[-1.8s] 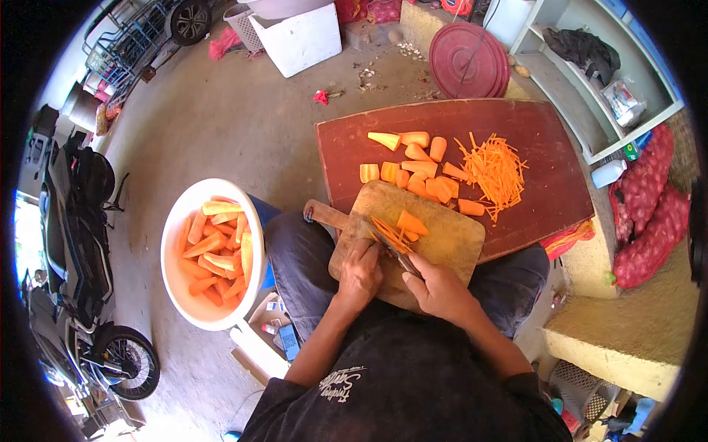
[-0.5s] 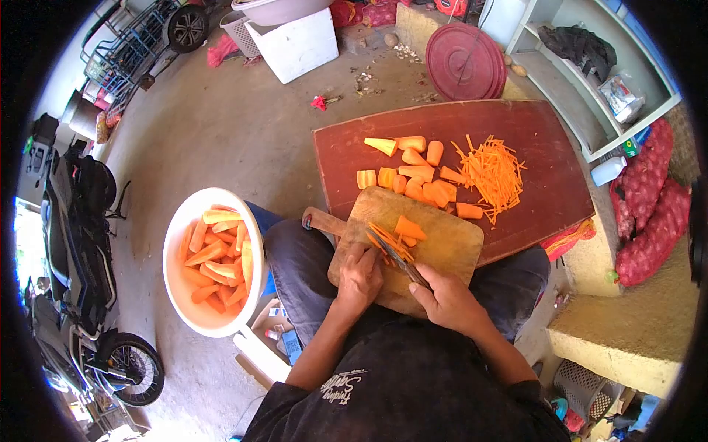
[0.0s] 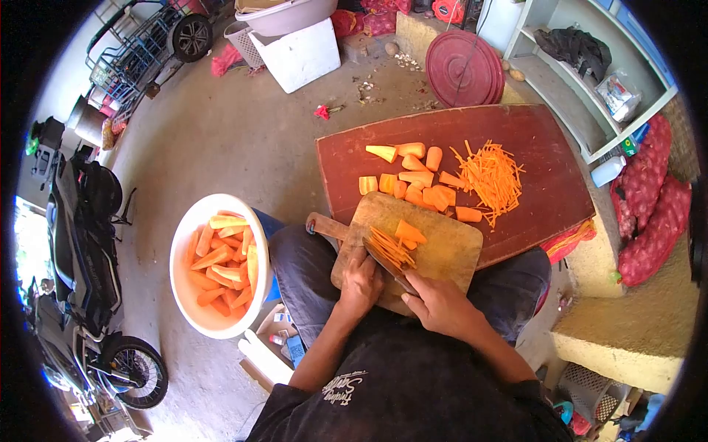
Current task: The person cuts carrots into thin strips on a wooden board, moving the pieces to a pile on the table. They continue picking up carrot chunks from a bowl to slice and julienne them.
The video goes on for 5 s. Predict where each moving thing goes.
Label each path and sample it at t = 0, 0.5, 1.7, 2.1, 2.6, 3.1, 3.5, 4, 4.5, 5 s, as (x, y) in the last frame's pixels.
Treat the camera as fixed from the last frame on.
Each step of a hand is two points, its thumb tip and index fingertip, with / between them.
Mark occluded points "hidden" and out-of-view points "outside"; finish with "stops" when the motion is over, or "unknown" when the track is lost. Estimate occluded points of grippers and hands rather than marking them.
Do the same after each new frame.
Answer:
kitchen knife with patterned blade: (394, 272) (405, 284) (427, 285) (428, 284) (413, 287) (430, 270) (414, 283) (437, 257) (426, 274) (422, 276)
flat carrot slice: (410, 232) (410, 232) (412, 234) (399, 218) (365, 245) (367, 257) (366, 257) (395, 254) stops
small bunch of carrot strips: (389, 248) (389, 248) (389, 248) (389, 248) (389, 248) (389, 248) (389, 248) (411, 229) stops
left hand: (373, 265)/(379, 257) (391, 264)/(383, 234) (402, 237)/(414, 221) (398, 229)/(398, 211) (363, 256)/(359, 241) (372, 269)/(362, 243) (373, 273)/(363, 254) (405, 272)/(396, 254) (395, 276)/(399, 259) (392, 283)/(398, 262)
right hand: (404, 298)/(408, 276) (428, 308)/(421, 285) (439, 315)/(440, 290) (439, 315)/(440, 290) (426, 314)/(426, 293) (449, 297)/(446, 285) (434, 304)/(432, 290) (451, 278)/(452, 265) (434, 296)/(436, 275) (431, 302)/(433, 281)

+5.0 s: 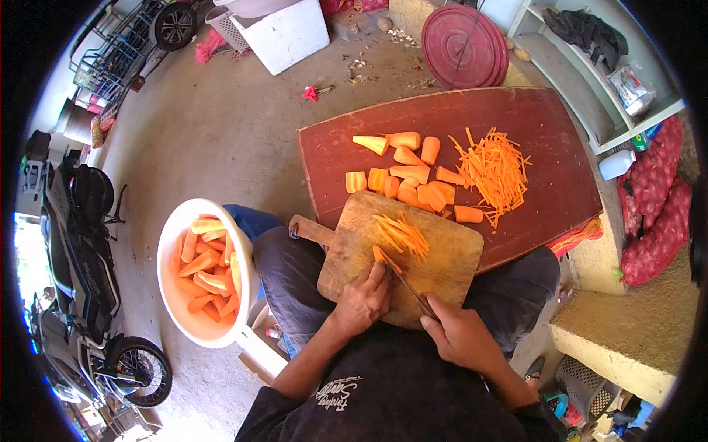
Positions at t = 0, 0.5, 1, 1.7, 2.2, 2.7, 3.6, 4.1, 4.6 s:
kitchen knife with patterned blade: (414, 292) (425, 282) (419, 299) (410, 294) (390, 272) (397, 286) (388, 281) (380, 276) (389, 283)
flat carrot slice: (384, 259) (378, 257) (375, 270) (374, 260) stops
left hand: (383, 292)/(389, 271) (388, 281)/(386, 263) (375, 285)/(368, 260) (375, 292)/(383, 267) (373, 294)/(383, 268) (371, 288)/(380, 269) (370, 288)/(377, 273) stops
right hand: (423, 321)/(426, 296) (428, 304)/(430, 280) (427, 323)/(427, 303) (418, 320)/(419, 296) (404, 302)/(405, 279) (407, 312)/(408, 289) (395, 305)/(399, 278) stops

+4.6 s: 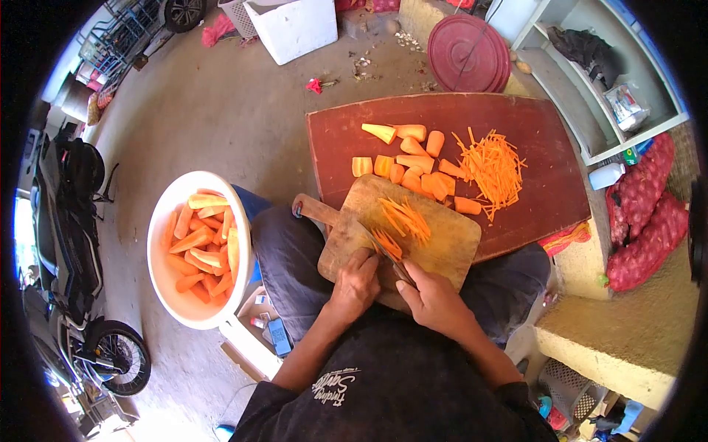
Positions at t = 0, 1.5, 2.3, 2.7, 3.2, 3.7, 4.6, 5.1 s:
kitchen knife with patterned blade: (394, 262) (389, 277) (403, 287) (427, 282) (434, 270) (434, 274) (423, 265) (439, 270)
flat carrot slice: (382, 245) (386, 250) (390, 249) (388, 247) (399, 251) (399, 255) (395, 249) (392, 246)
left hand: (372, 274)/(380, 257) (353, 257)/(356, 249) (385, 242)/(377, 215) (372, 240)/(370, 224) (391, 254)/(397, 238) (390, 255)/(397, 242) (391, 263)/(401, 249) (378, 252)/(384, 244)
right hand: (398, 284)/(402, 261) (405, 310)/(409, 287) (423, 314)/(414, 291) (439, 308)/(440, 285) (448, 298)/(446, 283) (448, 297)/(443, 285) (430, 288)/(433, 272) (447, 297)/(449, 279)

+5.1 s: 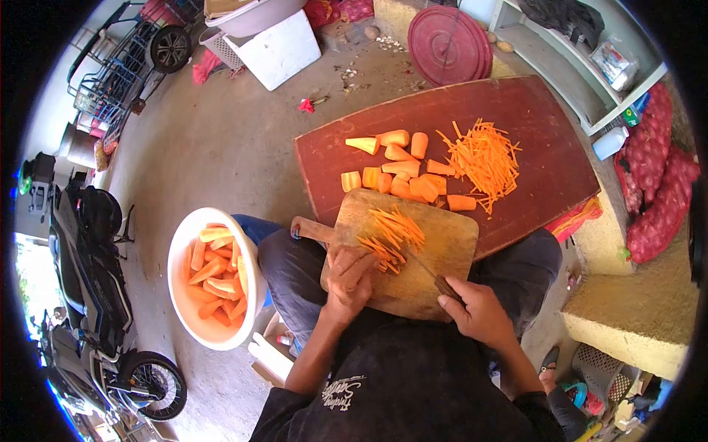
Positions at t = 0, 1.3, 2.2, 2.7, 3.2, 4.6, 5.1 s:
kitchen knife with patterned blade: (431, 274) (452, 250) (444, 262) (436, 259) (445, 246) (463, 238) (463, 238)
thick carrot chunk: (461, 202) (461, 202) (461, 202) (461, 202) (461, 202) (460, 195) (428, 240)
left hand: (372, 263)/(375, 255) (397, 241)/(396, 225) (391, 247)/(388, 231) (389, 252)/(386, 239) (384, 250)/(380, 238) (382, 248)/(377, 238) (369, 239)/(364, 230)
right hand: (441, 300)/(444, 282) (469, 277)/(465, 258) (460, 289)/(460, 270) (448, 293)/(449, 272) (450, 286)/(457, 258) (471, 205)/(467, 190) (436, 251)/(438, 235)

